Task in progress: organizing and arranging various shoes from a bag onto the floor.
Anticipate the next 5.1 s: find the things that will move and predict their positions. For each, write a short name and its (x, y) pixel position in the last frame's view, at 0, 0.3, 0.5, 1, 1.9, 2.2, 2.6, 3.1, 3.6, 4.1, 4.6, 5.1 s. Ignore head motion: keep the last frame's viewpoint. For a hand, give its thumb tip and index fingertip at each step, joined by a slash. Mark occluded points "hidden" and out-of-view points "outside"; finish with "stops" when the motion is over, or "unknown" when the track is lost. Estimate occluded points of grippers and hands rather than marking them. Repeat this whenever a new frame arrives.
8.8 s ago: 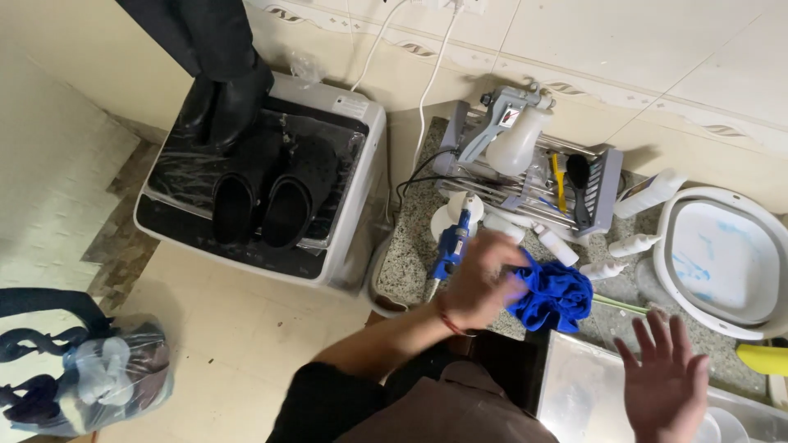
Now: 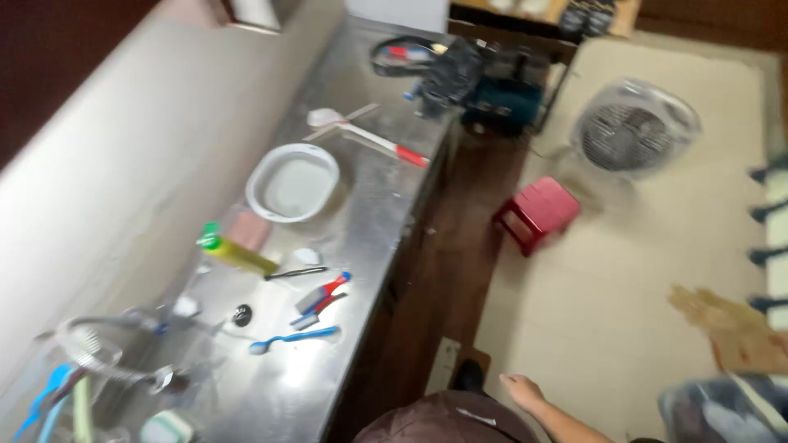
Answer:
blue plastic bag of shoes: (726, 412) (726, 412) (726, 412) (726, 412) (726, 412) (726, 412) (726, 412) (731, 429) (723, 435) outside outside (647, 408)
purple leather ankle boot: hidden hidden hidden hidden outside outside outside outside (779, 429) outside outside (710, 420)
right hand: (499, 373)/(502, 382) outside outside outside outside/(783, 439) (777, 405)/(760, 404) outside (775, 441)/outside outside outside (700, 442)/(702, 441) (591, 367)/(590, 371)

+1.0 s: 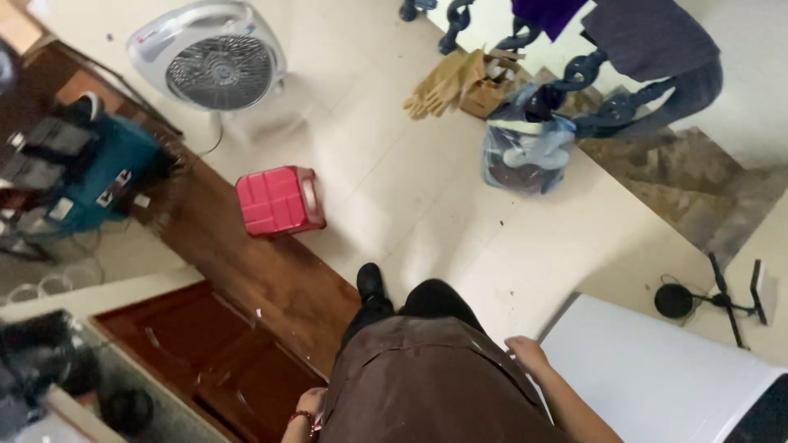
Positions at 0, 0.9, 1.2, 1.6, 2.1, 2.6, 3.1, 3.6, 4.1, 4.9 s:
blue plastic bag of shoes: (527, 150) (527, 150) (527, 150) (527, 150) (524, 150) (528, 163) (545, 200) (556, 266) (502, 349) outside
purple leather ankle boot: hidden (541, 100) (541, 100) (541, 100) (531, 115) (535, 141) (565, 186) (585, 254) (520, 365) outside
left hand: (327, 385)/(332, 387) (378, 121)/(380, 124) (416, 48)/(411, 49) (492, 96)/(489, 94) (525, 106)/(516, 99) (517, 142)/(511, 134) (544, 156)/(542, 153) (595, 196)/(587, 194) (590, 335)/(574, 330) (569, 441)/outside
right hand: (508, 340)/(506, 342) (552, 185)/(545, 194) (522, 170)/(517, 175) (550, 134)/(550, 138) (540, 129)/(549, 128) (543, 170)/(538, 175) (546, 234)/(541, 233) (528, 306)/(528, 302) (442, 386)/(445, 385) outside

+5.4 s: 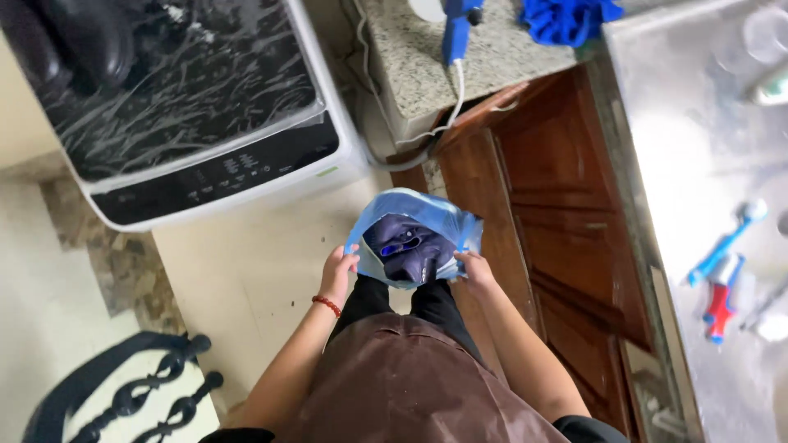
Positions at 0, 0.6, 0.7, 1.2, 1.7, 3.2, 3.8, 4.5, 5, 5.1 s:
blue plastic bag of shoes: (412, 240) (351, 245) (344, 250) (337, 226) (336, 234) (344, 226) stops
purple leather ankle boot: (415, 253) (356, 252) (352, 259) (350, 231) (349, 228) (362, 200) (377, 209) (414, 290) (367, 276) (367, 276)
left hand: (354, 256)/(359, 248) (291, 265)/(290, 261) (289, 264)/(289, 266) (288, 231)/(287, 227) (303, 239)/(302, 236) (308, 271)/(315, 225) (289, 348)/(251, 243) (369, 358)/(334, 390) (350, 295)/(353, 295) (328, 311)/(326, 308)
right hand: (455, 250)/(455, 254) (381, 246)/(383, 244) (381, 251)/(384, 250) (360, 220)/(365, 213) (337, 232)/(331, 217) (427, 270)/(395, 220) (463, 359)/(515, 297) (503, 367)/(524, 393) (419, 284)/(412, 290) (446, 293)/(436, 295)

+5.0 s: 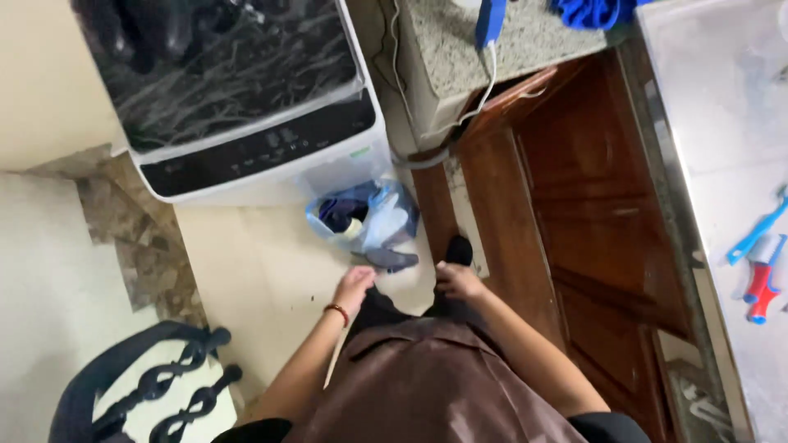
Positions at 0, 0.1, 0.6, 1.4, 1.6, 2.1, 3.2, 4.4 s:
purple leather ankle boot: (388, 258) (388, 258) (388, 258) (388, 258) (388, 258) (388, 258) (363, 194) (298, 205)
left hand: (370, 259)/(373, 261) (348, 276)/(346, 274) (342, 316)/(341, 315) (346, 418)/(341, 419) (334, 438)/(339, 437) (318, 262)/(319, 261) (360, 213)/(362, 197) (320, 211)/(306, 198)
right hand: (440, 249)/(432, 258) (466, 260)/(455, 265) (454, 293)/(453, 294) (447, 385)/(455, 382) (432, 423)/(430, 421) (406, 268)/(413, 259) (371, 223)/(372, 204) (375, 243)/(363, 240)

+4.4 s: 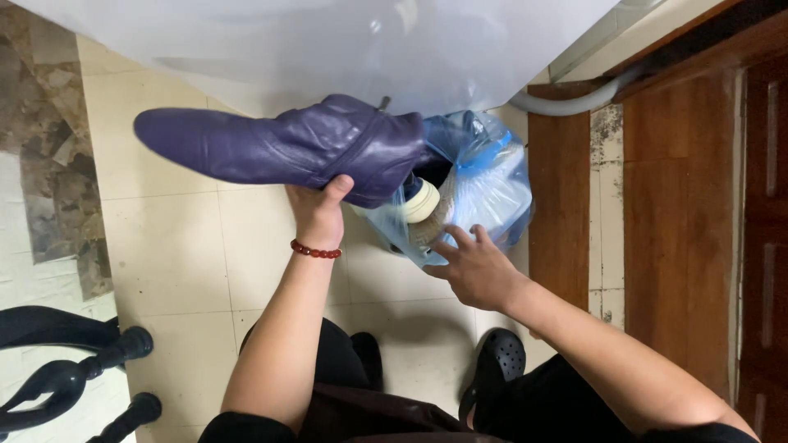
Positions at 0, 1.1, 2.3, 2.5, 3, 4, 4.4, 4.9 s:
purple leather ankle boot: (289, 148) (295, 137) (282, 137) (290, 136) (295, 136) (352, 132) (340, 139) (309, 152)
navy sock sneaker with cream sole: (416, 197) (522, 160) (566, 115) (639, 81) (654, 79) hidden hidden hidden
left hand: (347, 177)/(316, 138) (315, 179)/(324, 130) (305, 165)/(316, 125) (309, 166)/(322, 124) (319, 165)/(324, 127) (377, 163)/(367, 130) (375, 175)/(362, 137) (315, 191)/(331, 145)
right hand: (455, 280)/(426, 267) (604, 194)/(602, 122) (677, 143)/(636, 118) (693, 134)/(619, 127) (711, 138)/(641, 122) outside unknown

